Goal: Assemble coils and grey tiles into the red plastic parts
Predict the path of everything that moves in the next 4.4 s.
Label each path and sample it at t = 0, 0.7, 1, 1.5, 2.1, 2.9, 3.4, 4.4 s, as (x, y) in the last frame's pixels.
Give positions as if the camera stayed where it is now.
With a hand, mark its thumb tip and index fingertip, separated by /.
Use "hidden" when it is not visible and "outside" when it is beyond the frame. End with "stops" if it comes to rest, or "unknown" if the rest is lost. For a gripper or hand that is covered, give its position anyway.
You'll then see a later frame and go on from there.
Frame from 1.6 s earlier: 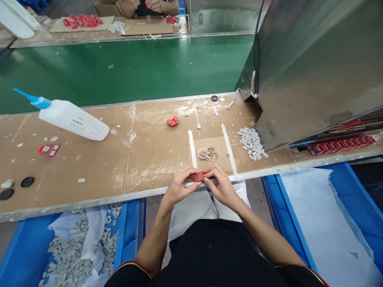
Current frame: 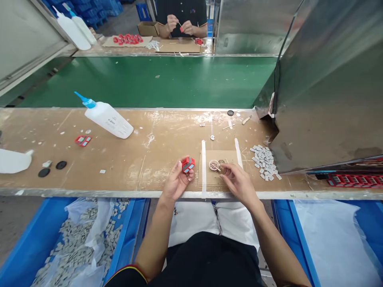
red plastic part: (189, 165) (191, 174) (189, 174) (196, 172) (204, 178) (203, 179) (202, 180) (206, 192)
thin wooden glue stick: (225, 164) (218, 161) (218, 162) (220, 162) (212, 173) (217, 164) (227, 164) (227, 164)
small grey tile: hidden hidden hidden hidden hidden hidden (262, 175) (209, 187)
left hand: (183, 162)/(187, 157) (190, 175)/(193, 171) (181, 170)/(188, 167) (200, 177)/(199, 169) (203, 182)/(207, 175) (202, 183)/(206, 176) (203, 184)/(205, 176) (205, 193)/(209, 187)
right hand: (223, 173)/(219, 169) (218, 161)/(213, 163) (219, 161)/(215, 163) (225, 159)/(222, 161) (213, 172)/(209, 173) (219, 166)/(214, 163) (267, 177)/(263, 175) (212, 186)/(208, 188)

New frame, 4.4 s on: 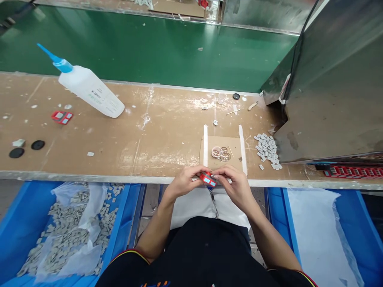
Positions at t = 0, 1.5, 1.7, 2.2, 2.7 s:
red plastic part: (208, 179) (229, 195) (233, 193) (247, 196) (334, 184)
left hand: (207, 180)/(212, 175) (228, 200)/(230, 195) (230, 201)/(234, 186) (246, 201)/(257, 193) (265, 201)/(268, 186)
right hand: (215, 173)/(210, 176) (232, 201)/(230, 190) (239, 200)/(237, 190) (251, 198)/(254, 204) (333, 185)/(326, 185)

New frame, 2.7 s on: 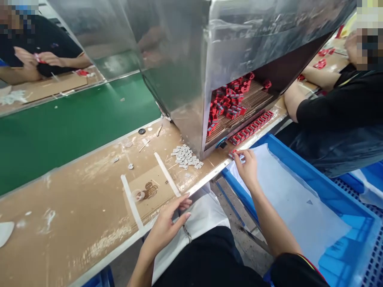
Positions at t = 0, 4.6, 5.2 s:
left hand: (188, 212)/(190, 194) (142, 218)/(146, 209) (139, 233)/(145, 219)

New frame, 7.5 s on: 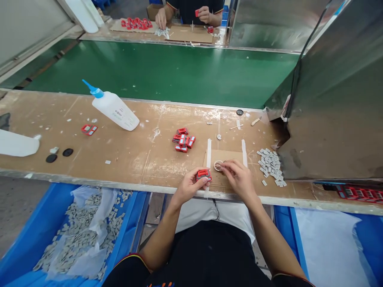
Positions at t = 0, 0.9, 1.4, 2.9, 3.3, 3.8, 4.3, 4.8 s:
red plastic part: (203, 175) (211, 180) (212, 180) (211, 184) (212, 184) (213, 191) stops
thin wooden glue stick: (221, 165) (226, 165) (222, 177) (233, 165) stops
small grey tile: (264, 183) (264, 183) (264, 183) (263, 180) (247, 175) (226, 189) (216, 189) hidden
left hand: (210, 178)/(210, 172) (215, 185)/(213, 177) (212, 185)/(216, 176) (212, 188)/(215, 175) (212, 189)/(215, 174) (214, 194)/(217, 184) (213, 193)/(216, 190) (212, 192)/(216, 189)
right hand: (221, 167)/(217, 168) (229, 165)/(223, 166) (225, 176)/(219, 178) (264, 182)/(258, 181) (249, 176)/(244, 176) (230, 186)/(227, 188) (219, 186)/(217, 192) (219, 191)/(214, 193)

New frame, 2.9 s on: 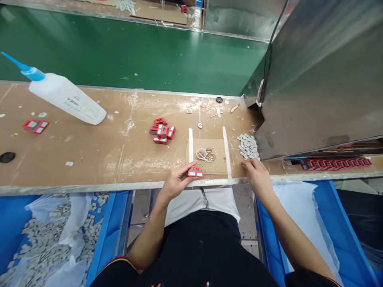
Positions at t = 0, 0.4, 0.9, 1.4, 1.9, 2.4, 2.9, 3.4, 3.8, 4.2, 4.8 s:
red plastic part: (194, 172) (195, 172) (197, 179) (196, 180) (195, 178) (203, 185) (212, 210) (206, 226) (212, 220) (302, 167) hidden
small grey tile: (243, 163) (228, 160) (208, 175) (197, 176) hidden hidden hidden hidden hidden hidden hidden
left hand: (196, 177)/(198, 163) (196, 177)/(198, 162) (198, 182)/(200, 172) (197, 181)/(200, 177) (195, 180)/(199, 177) (203, 189)/(206, 185) (209, 214)/(211, 211) (213, 233)/(213, 219) (214, 225)/(217, 209) (170, 148)/(164, 135) (169, 148)/(166, 140)
right hand: (244, 165)/(239, 165) (230, 160)/(226, 162) (212, 172)/(209, 174) (201, 173)/(200, 179) (202, 178)/(197, 181) (204, 191)/(202, 179) (211, 215)/(207, 207) (215, 232)/(213, 236) (219, 223)/(218, 226) (304, 174)/(302, 176) (277, 182)/(274, 181)

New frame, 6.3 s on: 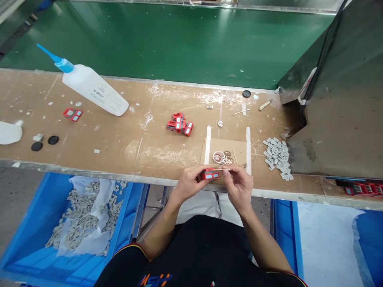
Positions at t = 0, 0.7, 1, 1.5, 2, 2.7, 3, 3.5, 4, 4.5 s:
red plastic part: (210, 174) (209, 174) (210, 175) (209, 175) (208, 174) (211, 181) (212, 182) (209, 183) (207, 179) (211, 179)
thin wooden glue stick: (220, 169) (223, 167) (222, 155) (235, 156) stops
small grey tile: hidden hidden hidden (269, 162) (251, 174) (216, 180) (216, 179) hidden hidden hidden
left hand: (211, 176)/(213, 171) (211, 177)/(214, 171) (212, 178)/(213, 171) (212, 178)/(213, 173) (211, 179)/(212, 172) (211, 182)/(216, 175) (209, 182)/(216, 178) (211, 183)/(215, 180) (210, 193)/(212, 180) (208, 183)/(209, 181)
right hand: (223, 170)/(221, 170) (229, 168)/(225, 167) (226, 157)/(223, 154) (271, 164)/(267, 163) (252, 174)/(251, 177) (218, 178)/(219, 185) (219, 177)/(220, 184) (219, 183)/(211, 185) (212, 185)/(211, 174) (211, 185)/(210, 177)

